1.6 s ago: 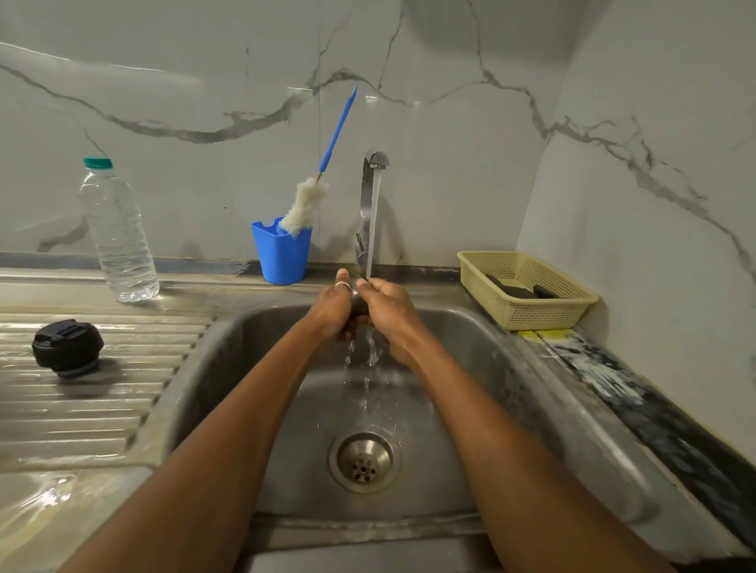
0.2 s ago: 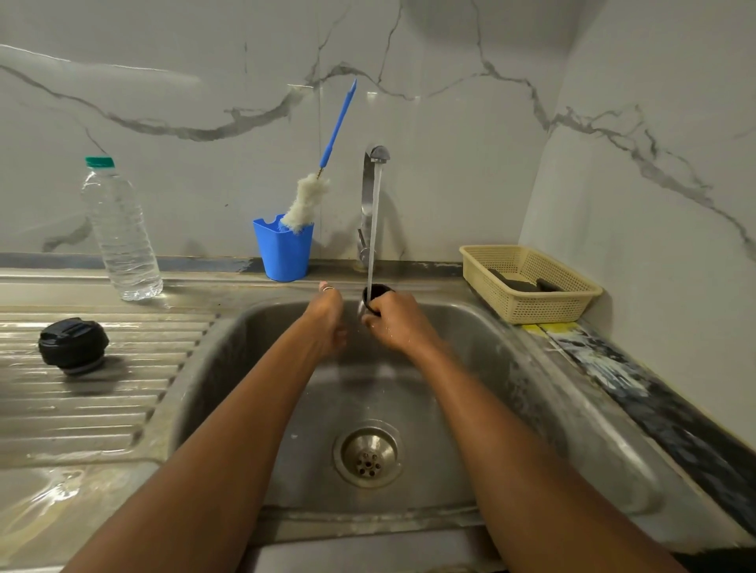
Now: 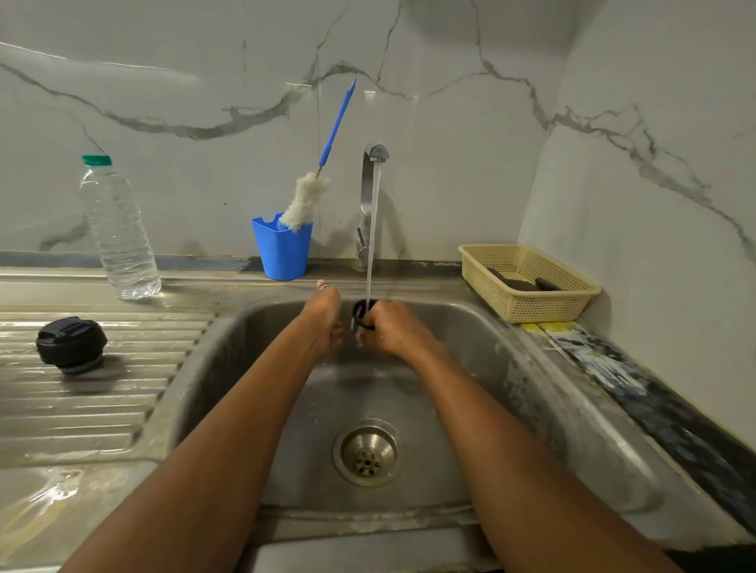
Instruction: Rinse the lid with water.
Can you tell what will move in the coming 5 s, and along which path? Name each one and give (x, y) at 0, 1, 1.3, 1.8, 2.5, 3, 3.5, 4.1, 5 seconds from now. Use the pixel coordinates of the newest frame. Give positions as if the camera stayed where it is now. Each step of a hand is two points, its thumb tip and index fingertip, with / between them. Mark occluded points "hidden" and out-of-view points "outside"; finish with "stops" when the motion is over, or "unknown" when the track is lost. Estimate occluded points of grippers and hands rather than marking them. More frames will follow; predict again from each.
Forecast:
steel cup-shaped thermos lid: (364, 314) (369, 319) (381, 307) (357, 305) (369, 305) (360, 323) (356, 327) (367, 319) (269, 294)
left hand: (324, 282)/(341, 312) (349, 279)/(362, 311) (390, 292)/(383, 300) (345, 272)/(371, 307) (329, 273)/(337, 307) (324, 209)/(345, 233) (349, 207)/(368, 230) (356, 314)/(369, 327) (248, 321)/(243, 286)
right hand: (357, 337)/(361, 337) (378, 304)/(366, 316) (387, 302)/(373, 307) (357, 281)/(353, 301) (362, 331)/(363, 330) (365, 340)/(366, 335) (366, 339)/(369, 336) (361, 300)/(368, 308) (241, 304)/(269, 261)

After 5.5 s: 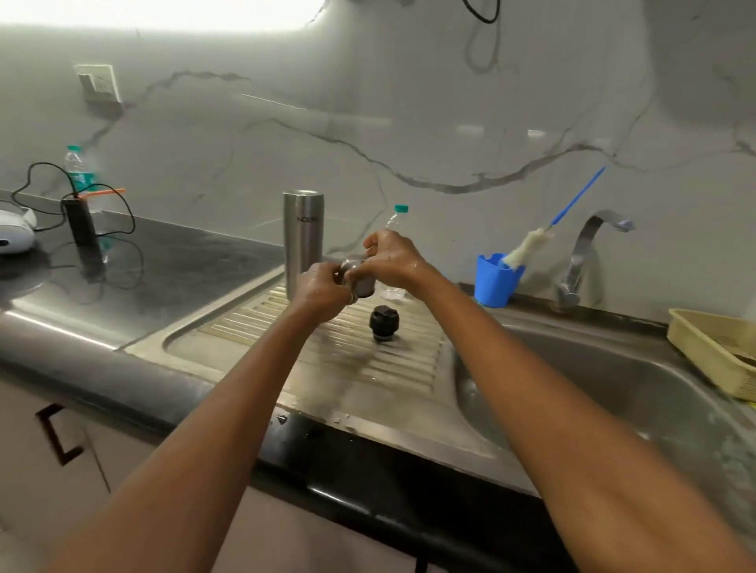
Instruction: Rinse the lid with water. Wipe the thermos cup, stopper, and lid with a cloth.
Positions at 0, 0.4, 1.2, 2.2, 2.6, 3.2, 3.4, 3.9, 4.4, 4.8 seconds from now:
steel cup-shaped thermos lid: (358, 279) (344, 305) (345, 314) stops
steel thermos bottle: (302, 242) (302, 242) (302, 242) (402, 181) (604, 257) (640, 322) (621, 315) (557, 310) (594, 342) (590, 340)
dark olive cloth: (747, 359) (747, 359) (747, 359) (747, 359) (747, 359) (747, 359) (747, 359) (747, 359) (736, 356) (730, 349)
left hand: (351, 296)/(350, 280) (332, 308)/(334, 304) (300, 292)/(289, 281) (401, 207)/(380, 188) (583, 301)/(565, 257) (654, 322)/(587, 312) (638, 336)/(605, 311) (572, 306)/(550, 301) (615, 325)/(588, 316) (611, 324)/(581, 313)
right hand: (345, 278)/(365, 247) (333, 300)/(345, 278) (315, 268)/(332, 264) (378, 180)/(414, 174) (579, 251)/(618, 237) (673, 314)/(634, 325) (659, 311)/(615, 324) (683, 313)/(681, 329) (722, 346)/(738, 346) (728, 342)/(740, 344)

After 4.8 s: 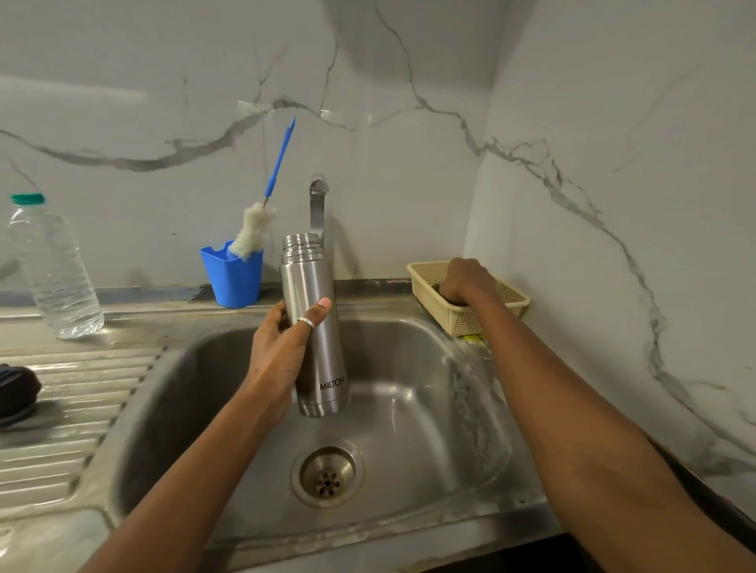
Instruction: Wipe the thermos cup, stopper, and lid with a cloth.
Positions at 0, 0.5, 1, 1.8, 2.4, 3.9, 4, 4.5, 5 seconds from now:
steel thermos bottle: (313, 325) (306, 327) (299, 333) (310, 340) (309, 332) (265, 333) (286, 340) (267, 339) (306, 358)
dark olive cloth: (446, 292) (457, 227) (401, 390) (325, 318) (292, 298) (254, 337) (278, 311) (257, 340) (312, 312)
left hand: (322, 303)/(304, 295) (313, 298)/(300, 300) (305, 298)/(297, 311) (312, 302)/(317, 319) (311, 300)/(324, 307) (246, 299)/(281, 309) (269, 294)/(307, 311) (250, 293)/(280, 305) (302, 303)/(320, 327)
right hand: (444, 286)/(452, 285) (489, 193)/(461, 196) (404, 343)/(399, 347) (336, 278)/(322, 289) (307, 295)/(324, 263) (265, 327)/(295, 286) (283, 295)/(310, 265) (267, 324)/(304, 291) (312, 302)/(336, 283)

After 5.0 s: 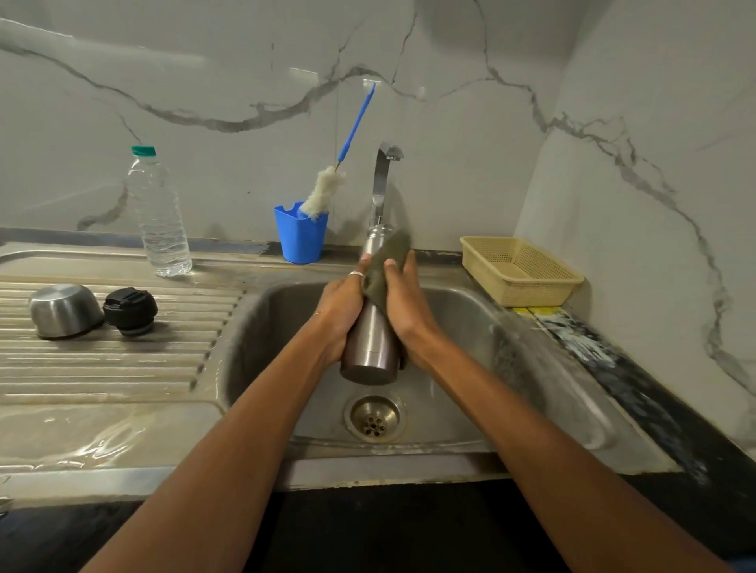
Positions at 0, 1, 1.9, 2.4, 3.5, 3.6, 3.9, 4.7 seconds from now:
steel thermos bottle: (374, 307) (383, 314) (364, 301) (390, 317) (352, 287) (363, 293) (375, 306) (371, 297)
dark olive cloth: (386, 265) (394, 267) (364, 257) (395, 253) (332, 278) (349, 255) (395, 264) (366, 249)
left hand: (374, 258)/(385, 283) (387, 253)/(403, 279) (344, 251)/(381, 263) (382, 269)/(403, 292) (345, 256)/(359, 270) (361, 253)/(374, 271) (386, 255)/(393, 284) (375, 255)/(391, 280)
right hand: (383, 257)/(402, 244) (399, 247)/(385, 249) (376, 248)/(392, 230) (416, 242)/(428, 234) (338, 262)/(351, 228) (361, 239)/(378, 208) (398, 250)/(371, 268) (380, 234)/(398, 206)

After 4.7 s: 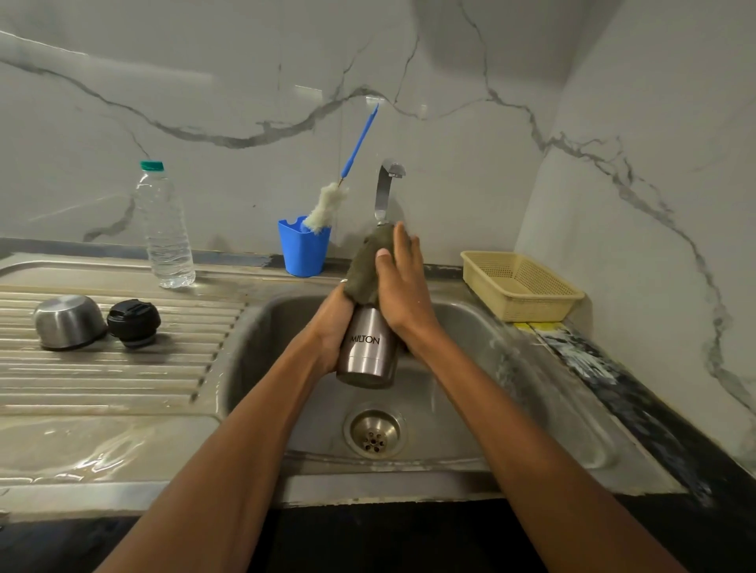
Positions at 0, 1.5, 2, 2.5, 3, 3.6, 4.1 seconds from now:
steel thermos bottle: (373, 311) (370, 302) (319, 269) (343, 261) (367, 288) (402, 332) (398, 340)
dark olive cloth: (369, 263) (378, 291) (357, 334) (375, 339) (389, 278) (457, 274) (454, 284)
left hand: (377, 270)/(393, 295) (365, 263)/(386, 284) (334, 248)/(311, 258) (366, 250)/(330, 239) (371, 255)/(374, 267) (427, 341)/(416, 320) (431, 356)/(414, 326)
right hand: (383, 249)/(401, 222) (392, 269)/(381, 267) (374, 285)/(333, 310) (373, 295)/(344, 316) (403, 254)/(399, 234) (417, 264)/(422, 268) (420, 272)/(430, 274)

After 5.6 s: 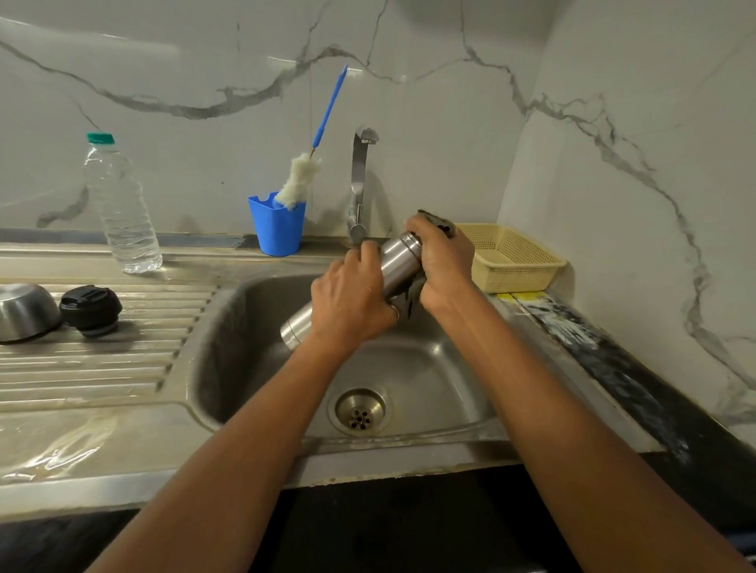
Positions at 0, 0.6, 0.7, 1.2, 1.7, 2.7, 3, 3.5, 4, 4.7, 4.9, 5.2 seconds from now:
steel thermos bottle: (360, 287) (361, 286) (376, 298) (378, 288) (383, 290) (395, 284) (387, 307) (409, 285) (423, 283) (333, 277) (371, 288) (307, 277)
dark olive cloth: (432, 230) (437, 221) (436, 221) (451, 227) (454, 231) (446, 227) (429, 232) (449, 222) (472, 228) (326, 251) (375, 231) (311, 270)
left hand: (389, 301)/(372, 249) (396, 296)/(373, 243) (406, 309)/(370, 242) (401, 311)/(386, 251) (405, 321)/(391, 256) (415, 311)/(385, 243) (420, 315)/(389, 267) (424, 322)/(393, 257) (441, 308)/(412, 241) (335, 261)/(347, 266) (366, 260)/(376, 275) (306, 254)/(327, 264)
right hand: (402, 229)/(415, 227) (407, 224)/(421, 226) (395, 221)/(409, 216) (423, 231)/(433, 231) (428, 233)/(442, 238) (394, 231)/(411, 236) (382, 239)/(398, 239) (400, 218)/(423, 229) (421, 221)/(442, 235) (336, 255)/(336, 231) (386, 235)/(392, 216) (324, 266)/(323, 242)

